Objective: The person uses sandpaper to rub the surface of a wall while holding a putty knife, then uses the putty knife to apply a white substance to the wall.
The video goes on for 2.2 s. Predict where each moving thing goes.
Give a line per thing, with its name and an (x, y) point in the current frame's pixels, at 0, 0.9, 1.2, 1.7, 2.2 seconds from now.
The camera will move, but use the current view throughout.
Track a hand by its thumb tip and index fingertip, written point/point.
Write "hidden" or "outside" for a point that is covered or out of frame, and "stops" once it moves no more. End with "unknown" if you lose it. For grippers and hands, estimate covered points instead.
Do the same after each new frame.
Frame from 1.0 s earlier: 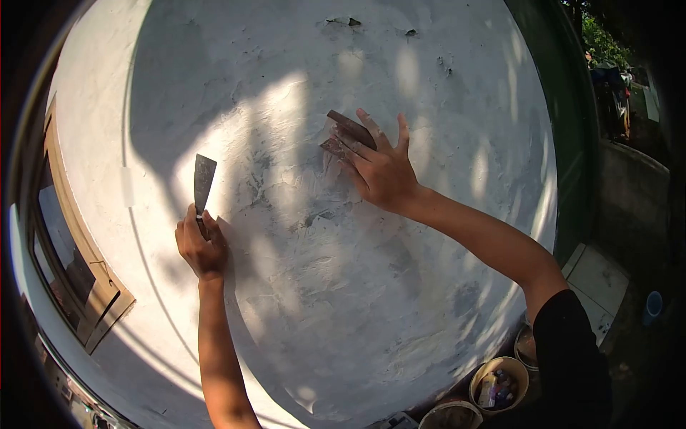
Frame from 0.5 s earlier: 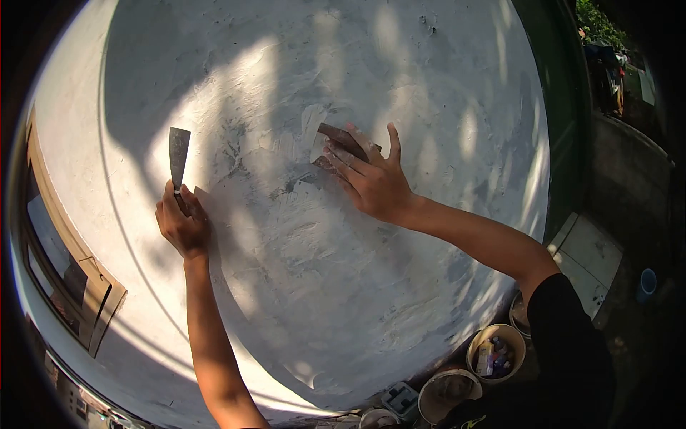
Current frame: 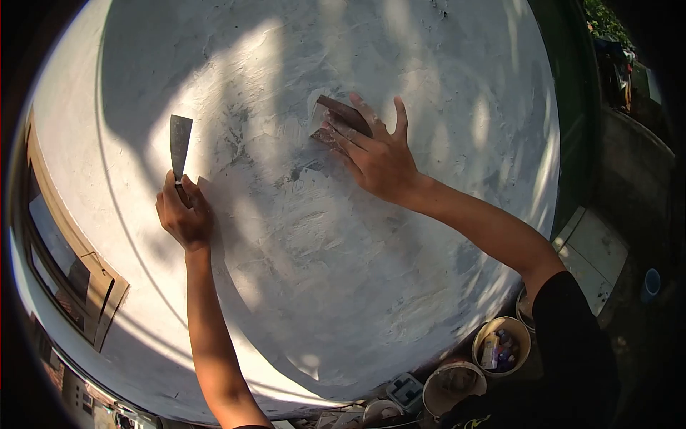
wide flat brown sanding scraper: (338, 120) (304, 151) (323, 202) (407, 178) (432, 112)
right hand: (336, 152)/(329, 132) (308, 181)/(297, 160) (324, 228)/(314, 209) (396, 200)/(393, 176) (418, 136)/(421, 114)

